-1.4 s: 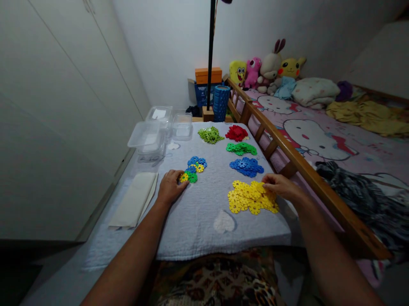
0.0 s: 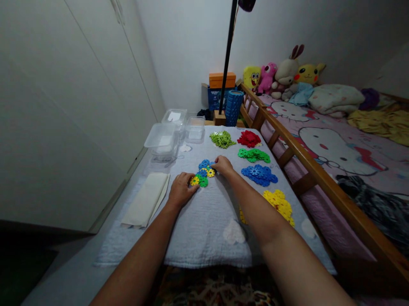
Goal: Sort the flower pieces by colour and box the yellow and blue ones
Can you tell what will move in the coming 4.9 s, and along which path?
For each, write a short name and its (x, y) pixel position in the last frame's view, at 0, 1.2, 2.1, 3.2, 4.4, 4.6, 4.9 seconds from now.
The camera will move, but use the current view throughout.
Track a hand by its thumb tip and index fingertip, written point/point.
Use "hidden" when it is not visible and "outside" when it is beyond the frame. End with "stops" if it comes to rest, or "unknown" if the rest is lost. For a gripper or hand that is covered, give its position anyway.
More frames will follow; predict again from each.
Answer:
blue flower piece: (212, 165) (264, 170) hidden hidden hidden hidden hidden
blue flower piece: hidden (215, 169) (215, 168) (259, 167) hidden hidden hidden
right hand: (214, 166)/(215, 164) (265, 170)/(268, 173) (218, 171)/(212, 165) (260, 166)/(260, 166) (225, 172)/(223, 170) (212, 175)/(211, 171) (213, 176)/(213, 171)

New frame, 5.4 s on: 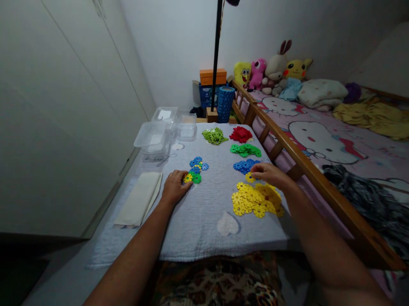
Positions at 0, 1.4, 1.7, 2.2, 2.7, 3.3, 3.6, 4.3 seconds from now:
green flower piece: (197, 179) (197, 179) (197, 179) (212, 166) (250, 145) (244, 147) (243, 146) hidden
right hand: (251, 175)/(251, 176) (217, 178)/(215, 178) (199, 178)/(199, 176) (213, 167)/(214, 167) (248, 144)/(250, 146) (244, 147)/(245, 147) (243, 147)/(243, 144) (241, 152)/(240, 148)

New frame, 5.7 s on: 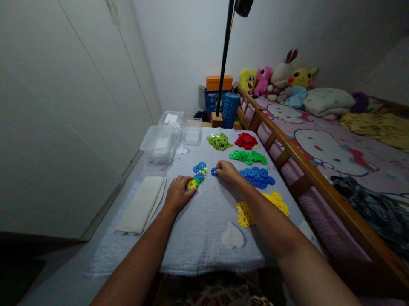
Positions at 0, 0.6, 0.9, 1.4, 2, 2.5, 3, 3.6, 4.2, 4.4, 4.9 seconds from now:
blue flower piece: (214, 172) (258, 168) (258, 172) hidden hidden hidden hidden hidden hidden hidden hidden
blue flower piece: (200, 177) (200, 177) (200, 177) (200, 177) (200, 175) (206, 176) (210, 175) (232, 172) (264, 174) (262, 175) hidden
right hand: (217, 171)/(217, 170) (259, 167)/(261, 167) (259, 171)/(260, 172) (235, 166)/(234, 166) (201, 179)/(200, 171) (210, 178)/(208, 175) (213, 177)/(214, 176) (234, 170)/(235, 168) (265, 173)/(266, 173) (264, 174)/(265, 173) (225, 176)/(224, 175)

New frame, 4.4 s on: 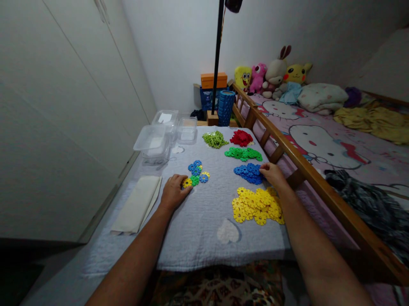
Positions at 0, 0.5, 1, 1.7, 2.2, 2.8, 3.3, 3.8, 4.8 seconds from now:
blue flower piece: (204, 178) (204, 178) (204, 177) (247, 168) (246, 170) hidden hidden hidden hidden
yellow flower piece: (206, 174) (206, 174) (206, 174) (206, 174) (206, 174) (204, 175) (213, 175) (249, 191) hidden
right hand: (259, 170)/(260, 170) (220, 173)/(219, 173) (204, 180)/(204, 176) (249, 167)/(249, 166) (250, 168)/(248, 168) (207, 177)/(207, 173) (215, 174)/(214, 174) (251, 189)/(249, 188) (220, 186)/(218, 183)

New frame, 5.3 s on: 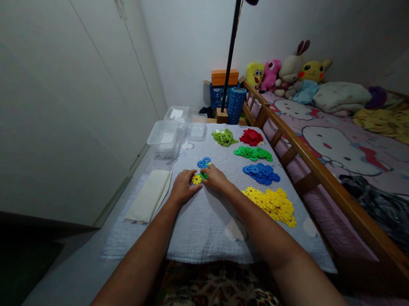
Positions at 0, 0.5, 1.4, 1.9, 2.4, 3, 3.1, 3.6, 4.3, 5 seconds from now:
green flower piece: (204, 176) (206, 173) (246, 156) (260, 154) hidden hidden hidden hidden hidden hidden
green flower piece: hidden (209, 176) (209, 176) (209, 176) (209, 176) (209, 173) (209, 173) (236, 159) (259, 152) hidden
left hand: (200, 185)/(198, 173) (200, 183)/(198, 175) (200, 182)/(201, 179) (202, 183)/(203, 178) (202, 185)/(204, 179) (201, 183)/(200, 176) stops
right hand: (204, 180)/(200, 173) (212, 175)/(210, 174) (248, 156)/(248, 155) (261, 151)/(260, 150) (258, 148)/(256, 148) (208, 176)/(210, 171) (208, 177)/(210, 171) (240, 159)/(236, 160) (261, 151)/(259, 150) (210, 165)/(208, 160)

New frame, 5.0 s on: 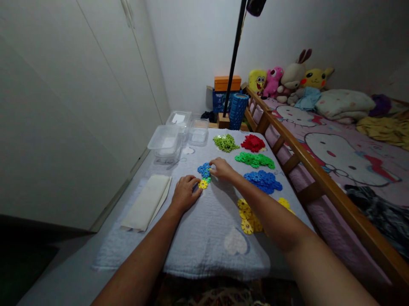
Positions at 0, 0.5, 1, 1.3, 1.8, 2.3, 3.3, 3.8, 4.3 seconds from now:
blue flower piece: (201, 169) (206, 170) (214, 171) (237, 167) (265, 173) (263, 175) hidden hidden hidden
blue flower piece: (207, 166) (212, 169) (218, 173) (220, 173) (220, 173) (220, 173) (219, 172) (249, 171) (264, 176)
right hand: (211, 171)/(209, 166) (206, 174)/(205, 168) (215, 171)/(218, 171) (236, 163)/(240, 165) (265, 170)/(268, 171) (265, 174)/(266, 175) (220, 174)/(220, 171) (250, 170)/(251, 170) (266, 175)/(268, 176)

